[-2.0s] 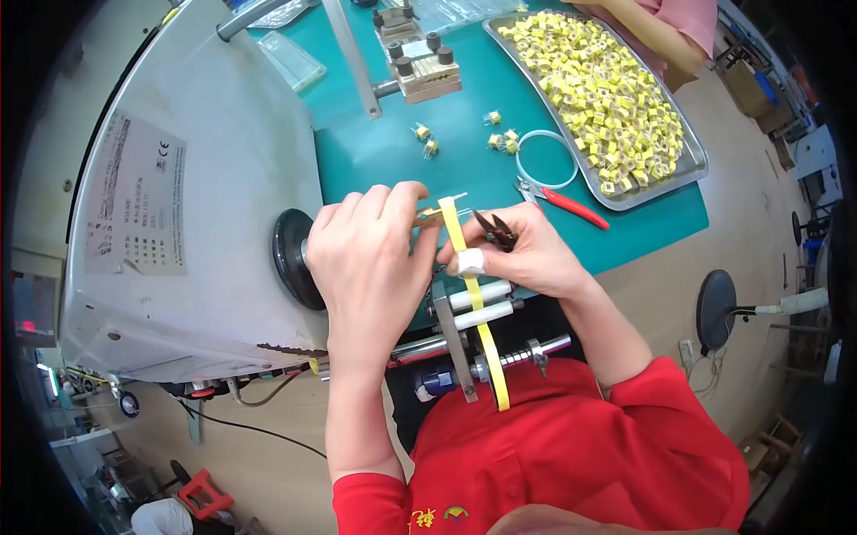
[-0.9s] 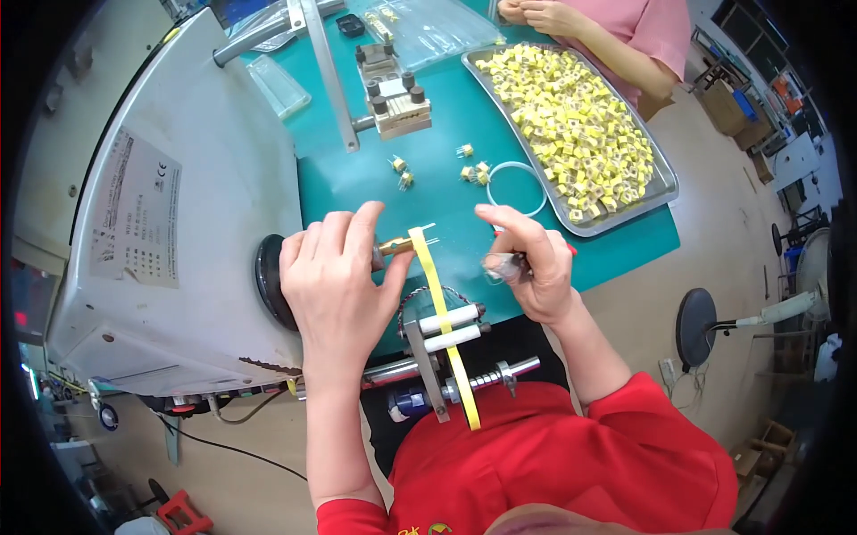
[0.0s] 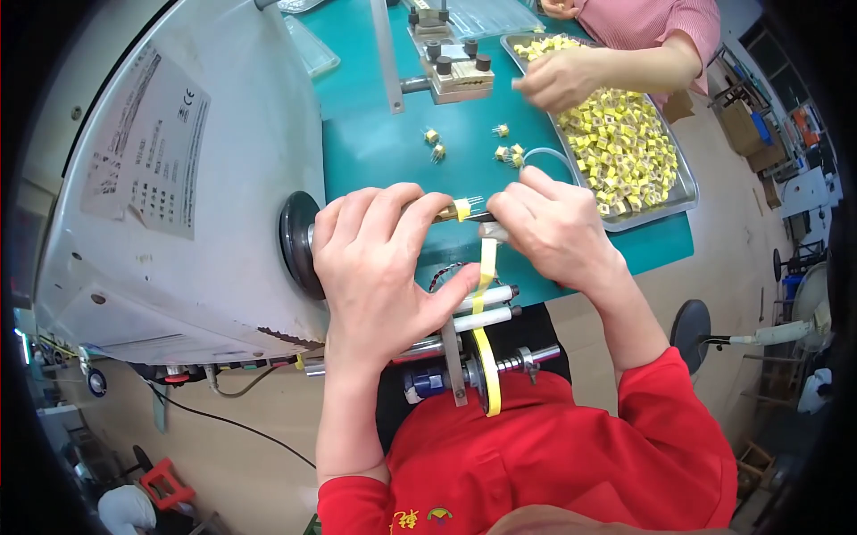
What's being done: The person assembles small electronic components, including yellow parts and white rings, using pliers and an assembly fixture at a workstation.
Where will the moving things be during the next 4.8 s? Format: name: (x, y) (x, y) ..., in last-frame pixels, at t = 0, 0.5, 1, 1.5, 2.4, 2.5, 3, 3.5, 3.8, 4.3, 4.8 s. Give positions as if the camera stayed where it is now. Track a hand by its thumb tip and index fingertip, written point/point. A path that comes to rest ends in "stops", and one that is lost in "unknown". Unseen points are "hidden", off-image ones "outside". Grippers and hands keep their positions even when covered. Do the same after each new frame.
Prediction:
black thread snips: (487, 217) (494, 185) (623, 133) (488, 157) (469, 133) (460, 137) (451, 157) (439, 188) (455, 168) (481, 180) (508, 194)
yellow pinned bobbin: hidden hidden hidden hidden hidden hidden hidden hidden hidden (476, 210) (458, 215)
left hand: (458, 258)/(441, 206) (405, 228)/(419, 186) (401, 226)/(421, 190) (394, 223)/(414, 189) (428, 211)/(406, 174) (424, 213)/(402, 174) (409, 211)/(388, 170) (406, 208)/(389, 171) (414, 205)/(402, 170) (415, 227)/(423, 189) (424, 234)/(428, 192)
right hand: (501, 225)/(497, 203) (473, 210)/(466, 173) (588, 136)/(583, 119) (501, 169)/(495, 145) (472, 152)/(482, 139) (466, 153)/(475, 140) (420, 168)/(430, 151) (418, 214)/(415, 184) (423, 208)/(426, 190) (477, 223)/(464, 201) (465, 226)/(455, 199)

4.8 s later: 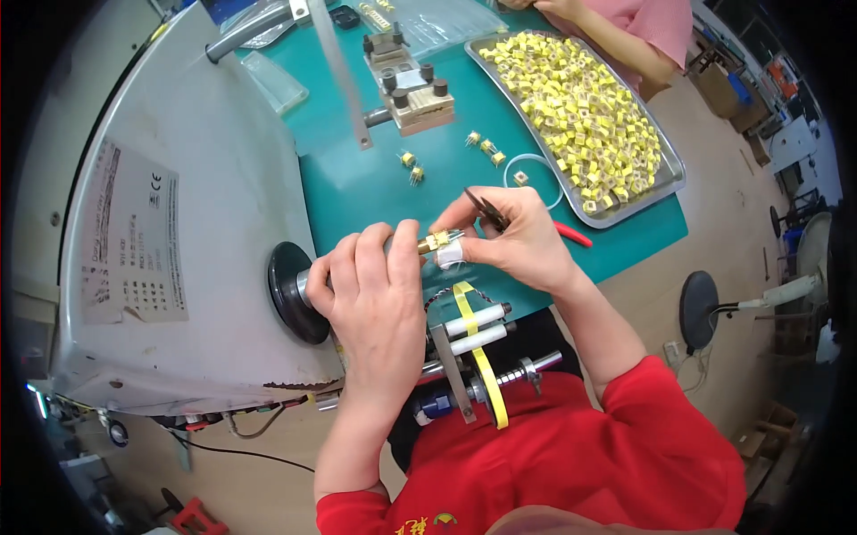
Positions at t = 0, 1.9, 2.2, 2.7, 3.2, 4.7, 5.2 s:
black thread snips: (487, 211) (486, 254) (481, 218) (481, 237) (481, 257) (474, 212) (633, 117)
left hand: (411, 263)/(407, 224) (426, 258)/(426, 228) (437, 266)/(420, 236) (440, 271)/(423, 232) (406, 267)/(412, 234) (396, 255)/(400, 222) (400, 255)/(402, 227)
right hand: (449, 250)/(436, 225) (458, 265)/(444, 257) (442, 243)/(430, 190) (446, 255)/(428, 247) (446, 278)/(430, 276) (455, 235)/(430, 222) (596, 125)/(590, 98)

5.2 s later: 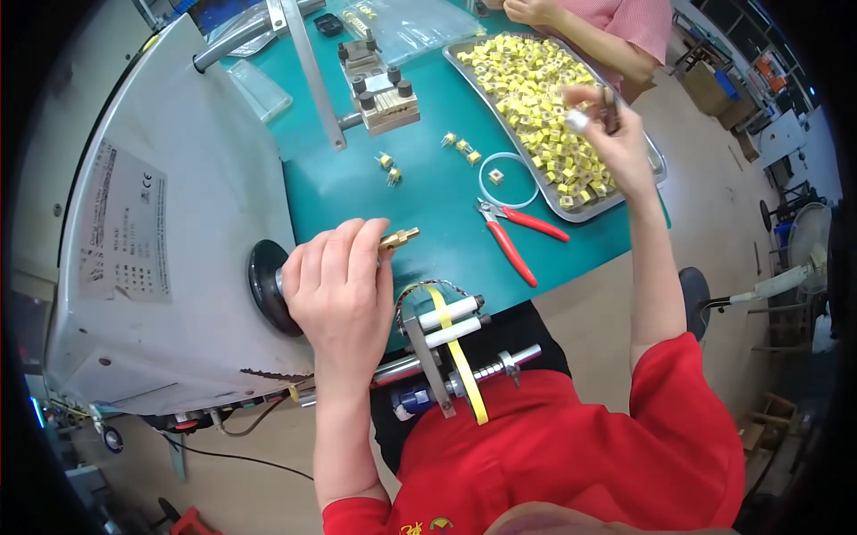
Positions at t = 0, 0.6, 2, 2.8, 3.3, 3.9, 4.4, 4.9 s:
black thread snips: (609, 110) (504, 159) (489, 200) (467, 222) (485, 249) (494, 241) (490, 246) (445, 220)
yellow pinned bobbin: (474, 158) (468, 176) (430, 228) (416, 231) stops
left hand: (380, 251)/(380, 222) (388, 249)/(385, 221) (389, 253)/(388, 228) (383, 248)/(390, 225) (393, 252)/(392, 235) (389, 262)/(391, 250) (384, 270)/(410, 239) (406, 263)/(396, 230)
right hand: (572, 119)/(566, 93) (467, 186)/(460, 165) (437, 246)/(440, 221) (445, 259)/(426, 235) (439, 263)/(432, 260) (431, 260)/(443, 185) (434, 255)/(450, 178) (415, 241)/(404, 176)

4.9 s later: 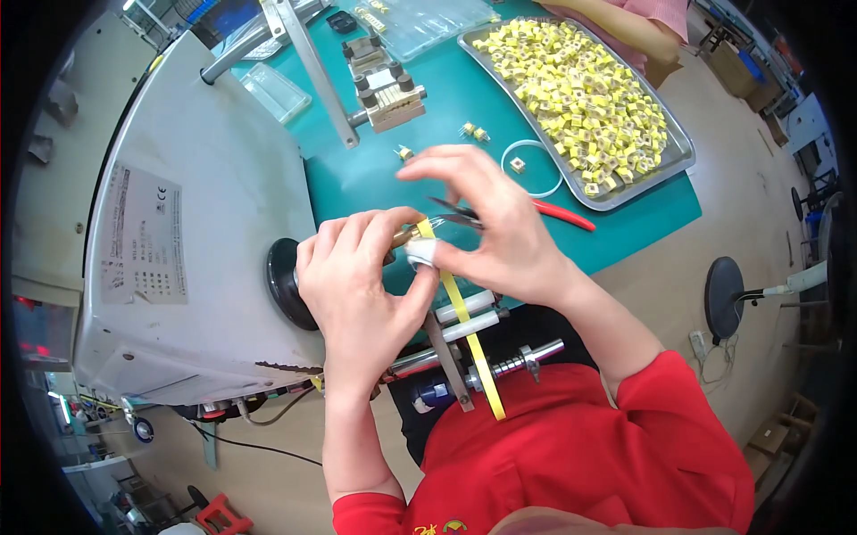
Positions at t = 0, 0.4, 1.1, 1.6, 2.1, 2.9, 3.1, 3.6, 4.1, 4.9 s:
black thread snips: (458, 214) (472, 198) (478, 242) (476, 229) (459, 208) (517, 165) (544, 146) (493, 191) (486, 199) (481, 257)
yellow pinned bobbin: (517, 165) (517, 165) (517, 165) (517, 165) (517, 165) (528, 173) (511, 183) (450, 219) (440, 225) (429, 226)
left hand: (422, 258)/(410, 225) (421, 251)/(412, 222) (408, 241)/(405, 220) (434, 266)/(414, 221) (426, 265)/(405, 202) (404, 247)/(406, 220) (406, 247)/(411, 220) (405, 250)/(411, 217) (403, 255)/(408, 219) (403, 250)/(402, 223)
right hand: (430, 235)/(414, 171) (436, 227)/(425, 174) (442, 261)/(438, 263) (481, 233)/(484, 215) (439, 235)/(422, 198) (534, 175)/(514, 156) (523, 173)/(513, 148) (453, 230)/(445, 211) (446, 237)/(435, 216) (456, 278)/(444, 271)

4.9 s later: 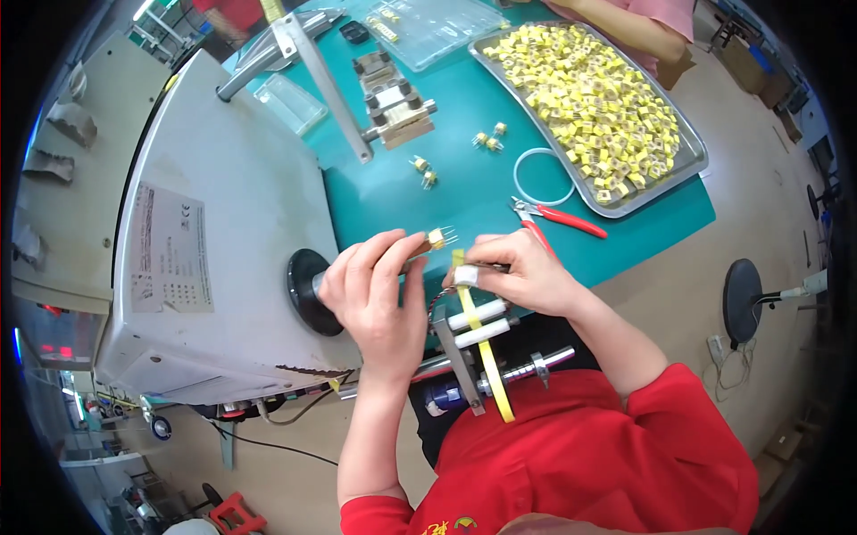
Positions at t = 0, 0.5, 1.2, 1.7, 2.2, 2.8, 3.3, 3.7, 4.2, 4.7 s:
black thread snips: (490, 266) (486, 261) (523, 243) (470, 206) (490, 253) (489, 259) (505, 258) (483, 264) (481, 254) (463, 225)
left hand: (413, 261)/(411, 236) (417, 266)/(417, 245) (442, 264)/(424, 239) (455, 273)/(424, 237) (413, 266)/(416, 240) (427, 259)/(413, 241) (431, 283)/(412, 225) (436, 283)/(407, 215) (410, 281)/(415, 234) (516, 428)/(524, 424)
right hand: (466, 287)/(454, 280) (449, 269)/(440, 275) (478, 262)/(471, 232) (433, 234)/(418, 183) (447, 281)/(444, 279) (457, 274)/(455, 273) (471, 279)/(462, 257) (449, 291)/(449, 278) (449, 270)/(444, 274) (433, 252)/(454, 247)

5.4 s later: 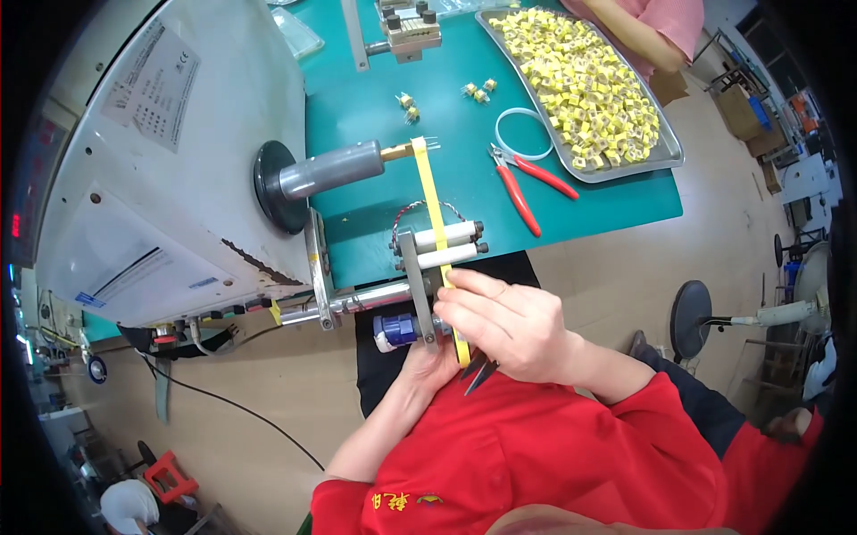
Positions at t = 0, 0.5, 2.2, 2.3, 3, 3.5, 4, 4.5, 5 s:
black thread snips: (479, 372) (456, 397) (461, 363) (462, 364) (506, 207) hidden hidden hidden hidden
red-handled cutting pliers: (526, 181) (526, 181) (526, 181) (526, 181) (513, 178) (538, 200) (477, 191) stops
left hand: (425, 316)/(453, 303) (425, 274)/(447, 267) (437, 282)/(459, 281) (437, 286)/(461, 280) (405, 179)/(408, 157) (413, 163)/(409, 139) (416, 167)/(412, 141) (412, 163)/(413, 141) (420, 169)/(413, 140)
right hand: (466, 323)/(446, 301) (447, 345)/(439, 324) (464, 329)/(447, 306) (462, 323)/(444, 299) (516, 222)/(531, 170) (524, 205)/(539, 193) (474, 203)/(484, 197) (475, 196)/(494, 205) (476, 193)/(495, 212)

